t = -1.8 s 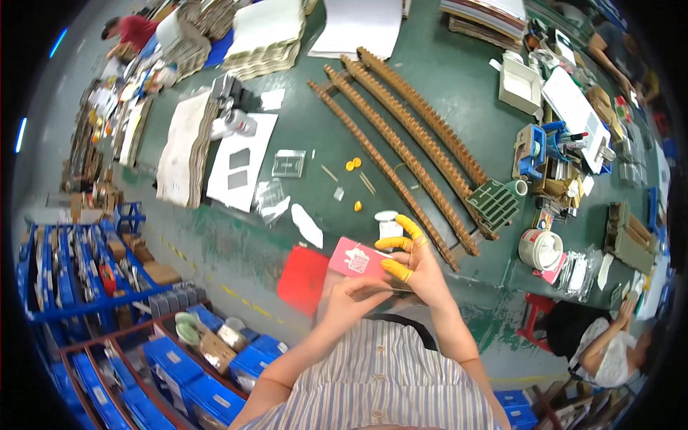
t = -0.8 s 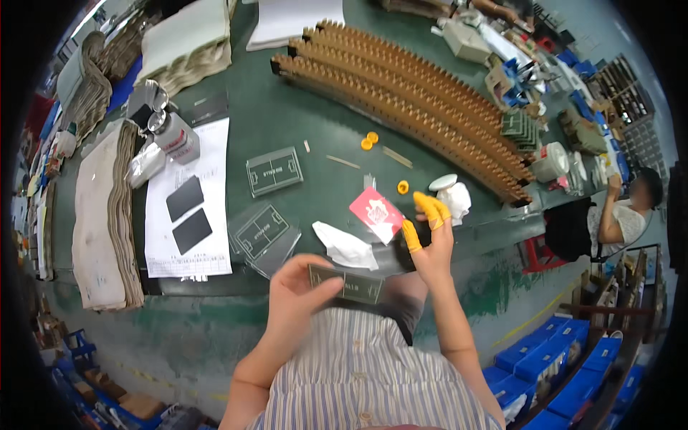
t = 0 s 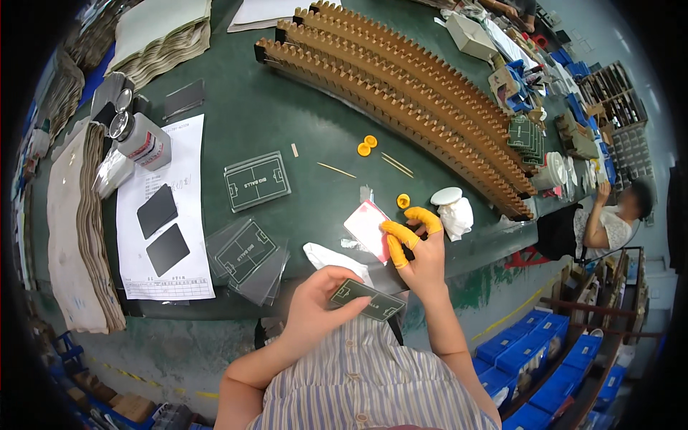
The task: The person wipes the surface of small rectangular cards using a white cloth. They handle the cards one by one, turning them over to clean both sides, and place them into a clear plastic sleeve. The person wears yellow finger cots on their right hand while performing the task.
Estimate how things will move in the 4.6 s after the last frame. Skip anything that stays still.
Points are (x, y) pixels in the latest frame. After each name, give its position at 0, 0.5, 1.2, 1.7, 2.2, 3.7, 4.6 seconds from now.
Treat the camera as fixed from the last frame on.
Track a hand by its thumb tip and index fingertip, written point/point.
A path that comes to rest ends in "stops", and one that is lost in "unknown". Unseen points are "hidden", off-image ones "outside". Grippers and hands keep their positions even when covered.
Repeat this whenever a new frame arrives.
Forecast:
left hand: (366, 305)/(358, 281) (357, 309)/(352, 294) (360, 299)/(351, 290) (359, 304)/(359, 291) (363, 305)/(356, 294) stops
right hand: (391, 240)/(390, 225) (391, 238)/(389, 222) (440, 298)/(440, 265) (371, 331)/(381, 315) (379, 324)/(381, 310) (387, 311)/(391, 297) (379, 324)/(383, 310)

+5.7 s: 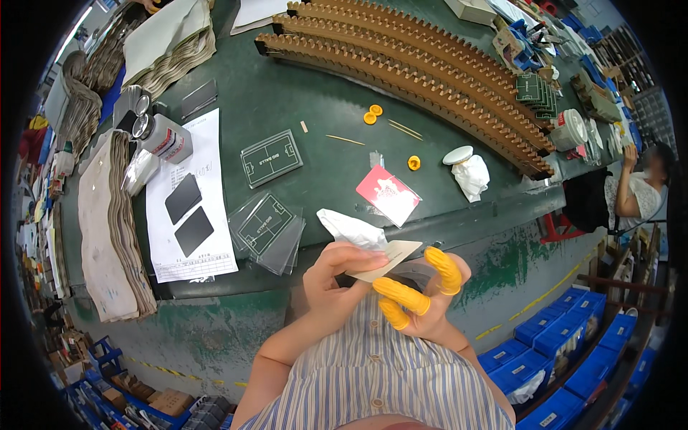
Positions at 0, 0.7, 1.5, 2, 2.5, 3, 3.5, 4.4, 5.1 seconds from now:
green soccer-field card with beige back: (385, 260) (376, 264) (379, 276) (381, 275) (382, 276) (380, 267) (383, 267) stops
left hand: (378, 276)/(362, 257) (371, 282)/(384, 261) (379, 283)/(385, 273) (383, 286)/(389, 276) (380, 286)/(386, 277) (374, 282)/(376, 275) (371, 282)/(372, 279) stops
right hand: (380, 297)/(375, 287) (401, 290)/(401, 279) (405, 289)/(413, 276) (401, 293)/(428, 263) (404, 295)/(413, 276) (389, 298)/(392, 283) (385, 298)/(392, 278) (379, 301)/(391, 272) (380, 297)/(396, 270)

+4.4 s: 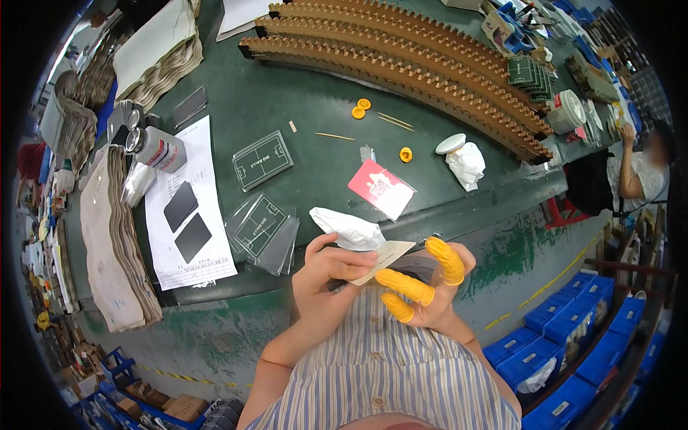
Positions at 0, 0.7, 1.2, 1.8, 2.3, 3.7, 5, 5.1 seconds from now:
right hand: (377, 297)/(387, 267) (378, 293)/(390, 265) (372, 298)/(399, 260) (376, 296)/(377, 279) (382, 292)/(383, 274) (385, 291)/(388, 269) (390, 285)/(393, 264) (391, 286)/(394, 265)

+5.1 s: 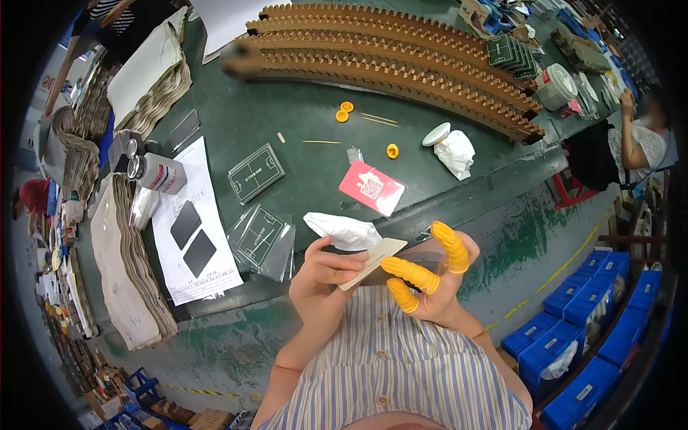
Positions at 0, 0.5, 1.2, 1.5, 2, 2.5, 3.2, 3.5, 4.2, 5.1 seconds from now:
left hand: (363, 275)/(351, 280) (363, 275)/(350, 279) (361, 275)/(347, 281) (361, 276)/(348, 282) (361, 277)/(350, 281) (364, 277)/(352, 280) (363, 278)/(350, 283) (363, 278)/(350, 283) (364, 278)/(354, 280) (370, 271)/(349, 252)
right hand: (388, 283)/(389, 261) (395, 277)/(398, 255) (399, 269)/(400, 252) (402, 267)/(403, 250) (400, 271)/(398, 255) (383, 287)/(378, 272) (398, 277)/(394, 260) (398, 276)/(398, 258) (378, 291)/(371, 281) (413, 265)/(428, 232)

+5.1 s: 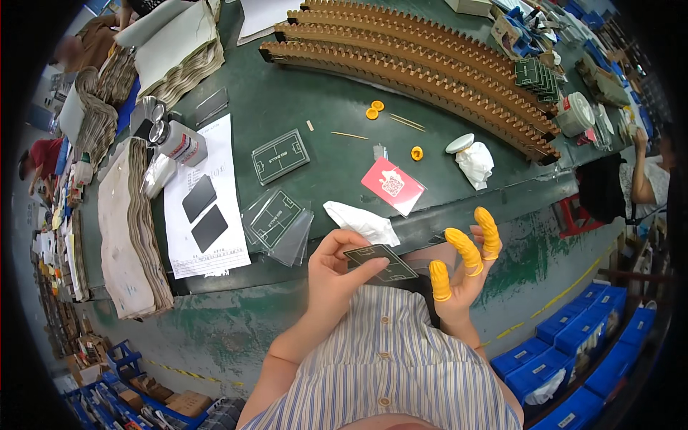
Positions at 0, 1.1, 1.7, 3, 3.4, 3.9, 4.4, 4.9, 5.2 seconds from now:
left hand: (384, 265)/(365, 244) (391, 276)/(392, 268) (392, 276)/(392, 270) (389, 273)/(389, 269) (388, 274)/(387, 269) (385, 273)/(387, 270) (383, 272)/(383, 269) (379, 265)/(352, 259) (380, 260)/(354, 257)
right hand: (425, 264)/(444, 234) (415, 286)/(422, 266) (414, 282)/(419, 265) (415, 278)/(417, 261) (416, 279)/(416, 263) (416, 277)/(418, 261) (413, 278)/(419, 257) (401, 280)/(456, 204) (402, 272)/(464, 207)

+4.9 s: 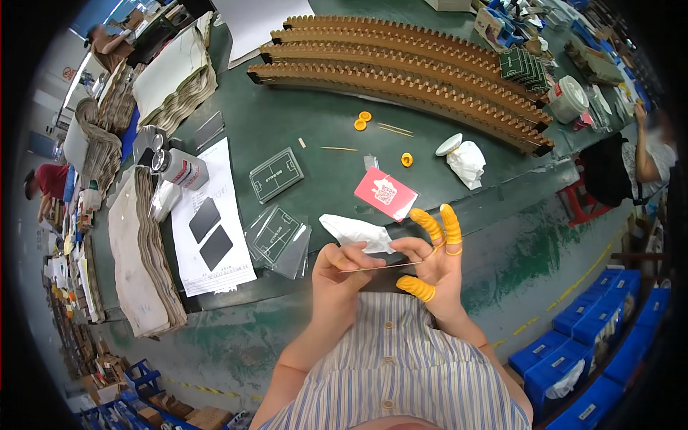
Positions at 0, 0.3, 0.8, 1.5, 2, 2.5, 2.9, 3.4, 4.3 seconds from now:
green soccer-field card with beige back: (380, 268) (384, 263) (396, 277) (394, 269) (393, 269) (393, 269) (391, 269) stops
left hand: (375, 273)/(348, 269) (376, 268)/(351, 267) (387, 278)/(389, 261) (382, 273)/(385, 269) unknown
right hand: (398, 286)/(448, 206) (398, 278)/(455, 209) (400, 291)/(439, 241) (406, 296)/(407, 288) (401, 296)/(396, 288) (407, 291)/(405, 279) (404, 291)/(403, 278) (411, 286)/(410, 274) (408, 289)/(408, 273)

